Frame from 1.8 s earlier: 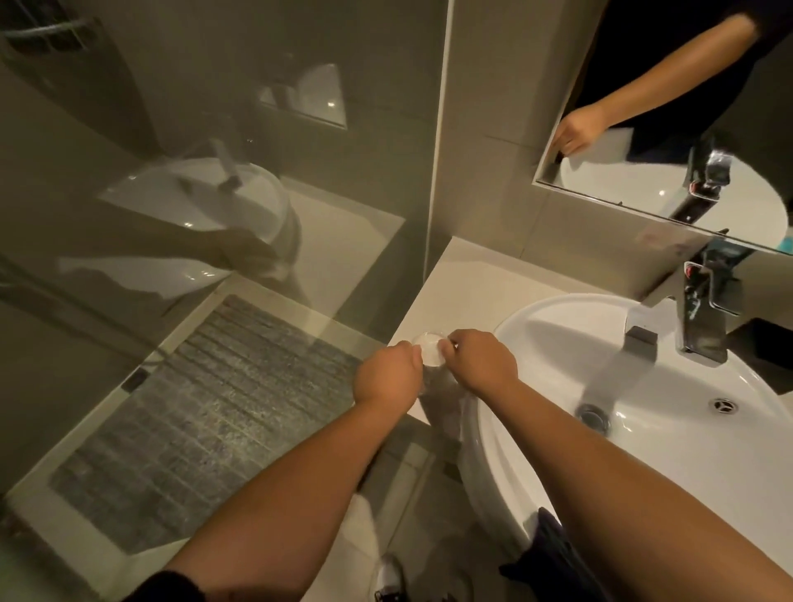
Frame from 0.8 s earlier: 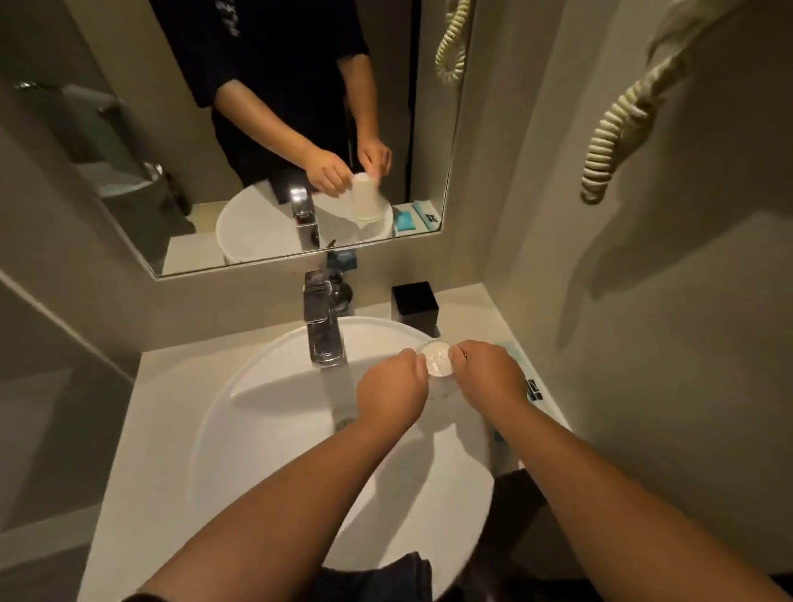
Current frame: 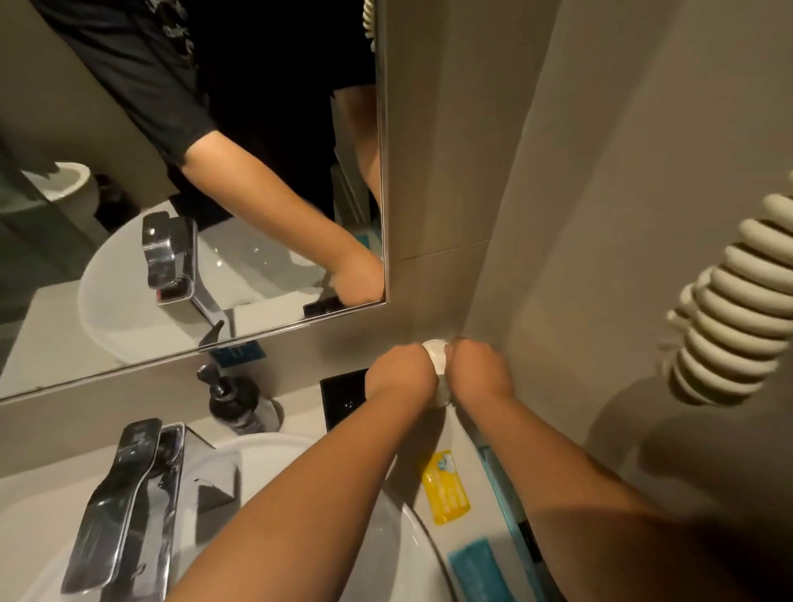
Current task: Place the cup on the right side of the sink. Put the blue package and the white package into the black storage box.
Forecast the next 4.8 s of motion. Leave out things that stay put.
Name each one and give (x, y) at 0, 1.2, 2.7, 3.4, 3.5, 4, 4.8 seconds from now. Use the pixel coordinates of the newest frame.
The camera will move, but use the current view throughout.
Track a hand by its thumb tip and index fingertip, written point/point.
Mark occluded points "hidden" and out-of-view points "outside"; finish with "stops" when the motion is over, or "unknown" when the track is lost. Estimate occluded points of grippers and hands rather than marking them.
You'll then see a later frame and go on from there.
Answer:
small blue packet: (481, 572) (454, 505) (367, 386) (351, 390) (350, 391) (354, 399) (351, 389)
small yellow packet: (445, 487) (445, 487) hidden hidden hidden hidden (348, 371)
left hand: (410, 374)/(413, 371) (365, 561)/(374, 495) (338, 395)/(338, 376) (335, 360)/(338, 365) (334, 362)/(339, 366) (331, 388)/(329, 380) (332, 381)/(328, 363)
right hand: (461, 354)/(457, 358) (456, 518)/(473, 529) (363, 381)/(367, 366) (358, 364)/(354, 365) (361, 364)/(358, 371) (372, 390)/(372, 376) (366, 375)/(366, 348)

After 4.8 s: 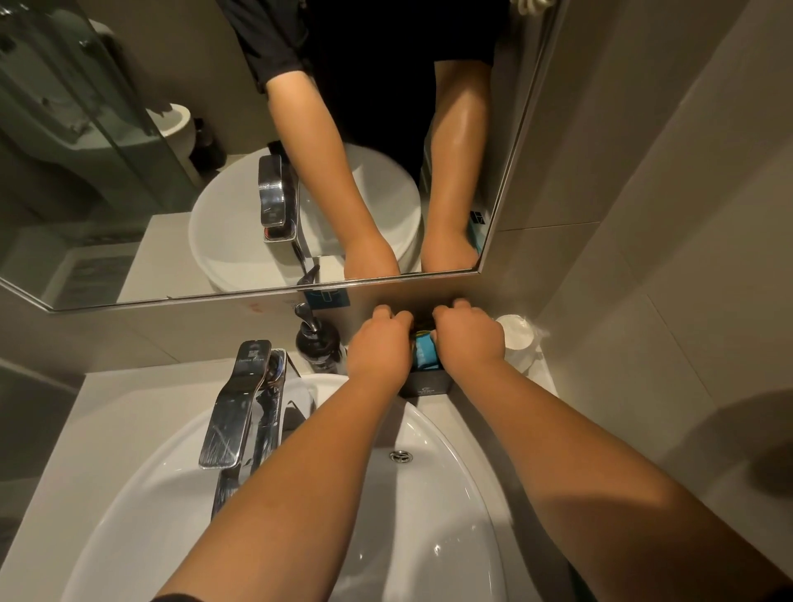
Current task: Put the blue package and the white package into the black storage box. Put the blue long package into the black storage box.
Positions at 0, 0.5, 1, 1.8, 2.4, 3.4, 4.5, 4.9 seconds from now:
long white package: hidden hidden (585, 500) (561, 508) (432, 294) (408, 332) stops
long blue package: (591, 573) (591, 573) (591, 573) (591, 573) (591, 573) (564, 539) (447, 293) (428, 315)
left hand: (406, 340)/(405, 323) (381, 362)/(375, 342) (412, 419)/(391, 373) (414, 418)/(395, 368) (420, 314)/(412, 296) (398, 425)/(380, 382) (397, 420)/(384, 380) (417, 313)/(417, 313)
right hand: (438, 341)/(441, 315) (479, 343)/(478, 337) (574, 529)/(580, 498) (545, 477)/(559, 491) (437, 301)/(434, 301) (537, 432)/(537, 435) (461, 280)/(464, 291) (433, 313)/(431, 317)

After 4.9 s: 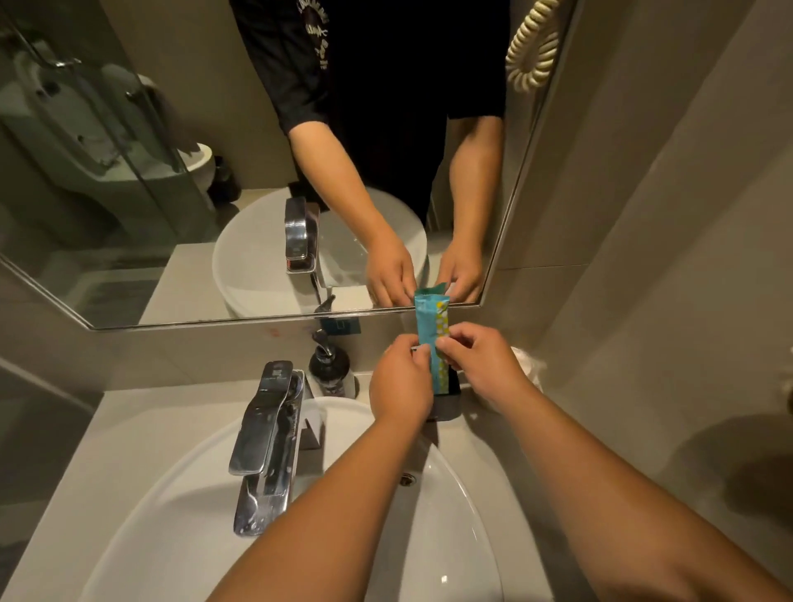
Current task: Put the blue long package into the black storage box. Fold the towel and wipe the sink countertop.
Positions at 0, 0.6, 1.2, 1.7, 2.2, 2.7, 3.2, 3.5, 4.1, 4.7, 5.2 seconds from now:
dark navy towel: hidden hidden hidden outside outside outside outside outside outside outside (127, 424)
left hand: (423, 342)/(422, 342) (411, 342)/(413, 348) (417, 467)/(405, 448) outside outside outside unknown
right hand: (437, 342)/(436, 345) (431, 346)/(428, 351) (444, 452)/(447, 422) outside outside outside outside unknown

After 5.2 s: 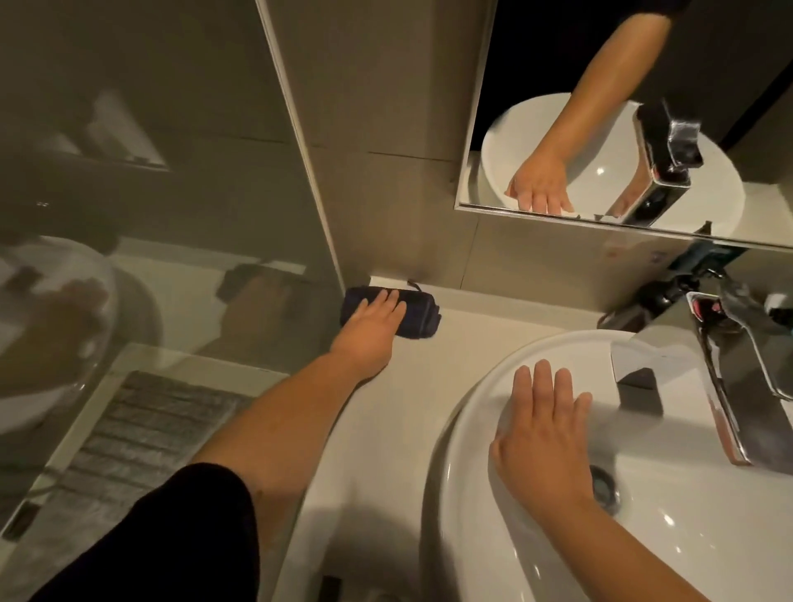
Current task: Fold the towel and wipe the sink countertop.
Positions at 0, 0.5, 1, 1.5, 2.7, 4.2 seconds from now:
dark navy towel: (394, 312) (360, 434) (355, 576) (384, 601) (424, 384) outside
left hand: (376, 331)/(401, 295) (341, 468)/(362, 415) outside/(343, 556) outside/(376, 585) (419, 408)/(455, 376) outside
right hand: (508, 441)/(529, 378) (507, 435)/(527, 369) (523, 447)/(528, 371) (517, 448)/(526, 370) (507, 446)/(525, 366) outside

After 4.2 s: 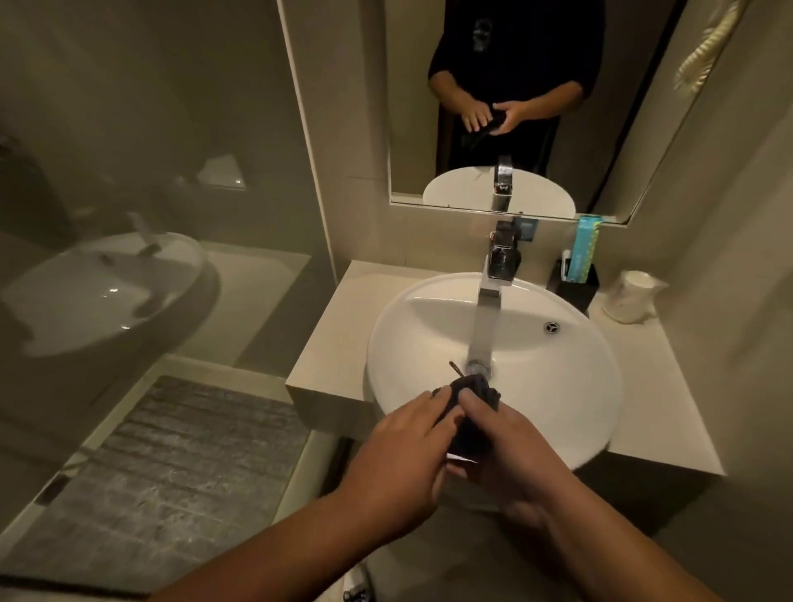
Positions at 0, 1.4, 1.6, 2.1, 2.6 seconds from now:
dark navy towel: (468, 416) (485, 473) (479, 459) (477, 461) (477, 465)
left hand: (453, 450)/(470, 391) (475, 428)/(472, 427) (472, 408)/(467, 408) (473, 487)/(470, 451) (471, 496)/(459, 458)
right hand: (458, 394)/(441, 394) (517, 476)/(522, 474) (519, 437)/(523, 428) (481, 476)/(480, 444) (485, 487)/(478, 444)

